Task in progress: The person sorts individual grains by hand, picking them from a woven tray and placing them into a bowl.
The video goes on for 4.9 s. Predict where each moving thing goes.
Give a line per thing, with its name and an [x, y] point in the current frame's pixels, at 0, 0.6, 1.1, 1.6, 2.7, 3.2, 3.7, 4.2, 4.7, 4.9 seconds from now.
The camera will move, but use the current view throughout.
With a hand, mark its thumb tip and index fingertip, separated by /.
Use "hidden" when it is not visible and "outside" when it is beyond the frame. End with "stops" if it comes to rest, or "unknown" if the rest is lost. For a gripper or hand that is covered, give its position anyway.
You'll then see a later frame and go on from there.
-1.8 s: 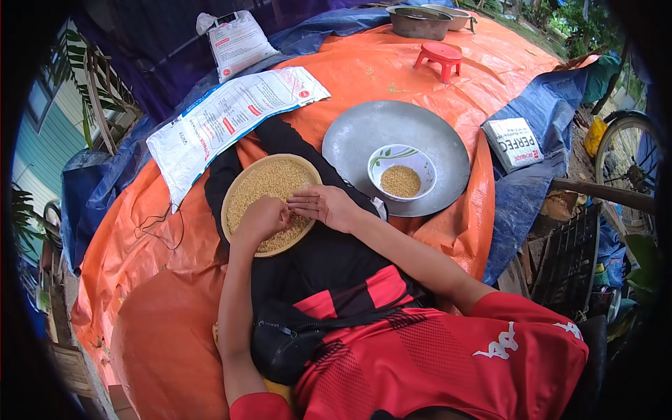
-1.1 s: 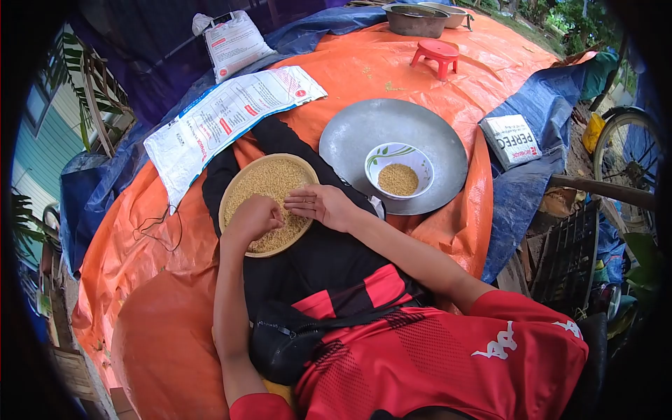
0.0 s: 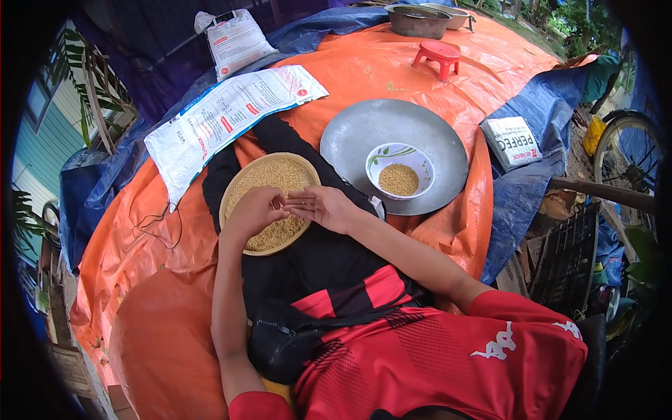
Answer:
left hand: [285, 213]/[280, 204] [287, 226]/[285, 222] [280, 205]/[276, 202] [287, 217]/[283, 211] [288, 197]/[285, 193] [293, 213]/[289, 205] [295, 216]/[292, 212] [276, 202]/[272, 198] [279, 194]/[280, 189] [276, 204]/[274, 199]
right hand: [307, 188]/[291, 196] [307, 186]/[295, 192] [305, 187]/[289, 197] [310, 183]/[296, 188] [306, 188]/[288, 198] [386, 128]/[373, 130] [366, 144]/[371, 139] [297, 193]/[284, 207] [307, 186]/[288, 202] [312, 183]/[290, 198]

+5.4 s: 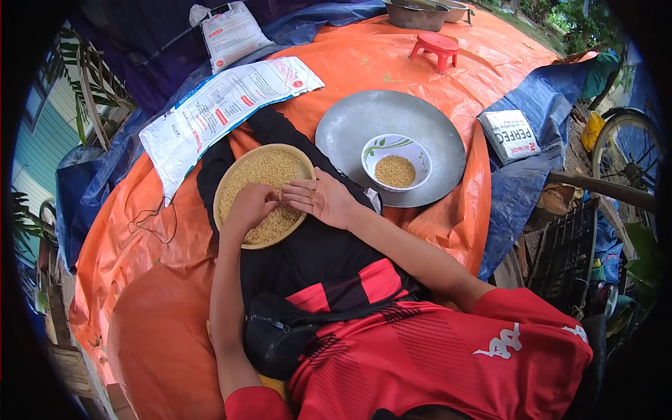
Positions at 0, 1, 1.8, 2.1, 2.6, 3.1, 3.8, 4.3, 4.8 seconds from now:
left hand: [274, 204]/[272, 201] [272, 215]/[270, 211] [290, 190]/[287, 186] [273, 210]/[268, 207] [269, 214]/[267, 212] [286, 199]/[281, 196] [271, 217]/[268, 213] [267, 212]/[264, 208] [284, 197]/[285, 193]

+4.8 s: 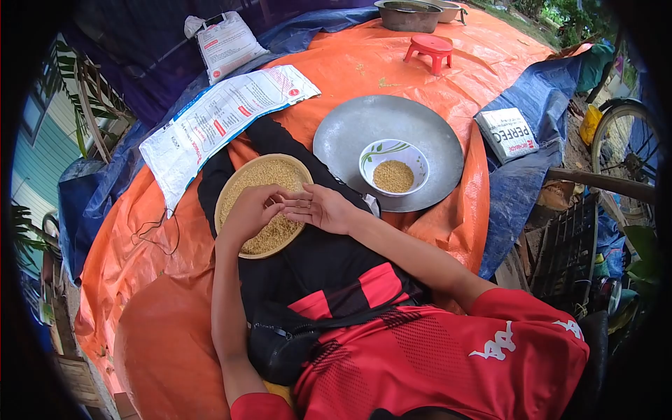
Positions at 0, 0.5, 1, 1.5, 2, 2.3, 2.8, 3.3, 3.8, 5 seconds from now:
left hand: [282, 207]/[283, 203] [274, 221]/[274, 218] [273, 219]/[270, 216] [283, 208]/[280, 205] [278, 236]/[270, 229] [277, 235]/[269, 228] [269, 225]/[267, 222] [263, 212]/[261, 209] [269, 201]/[266, 197] [275, 199]/[275, 190]
right hand: [306, 183]/[287, 197] [305, 183]/[286, 196] [305, 182]/[286, 197] [306, 183]/[287, 198] [304, 183]/[286, 197] [304, 183]/[286, 198] [305, 183]/[287, 197] [305, 183]/[286, 198] [306, 183]/[287, 197] [357, 143]/[356, 145]

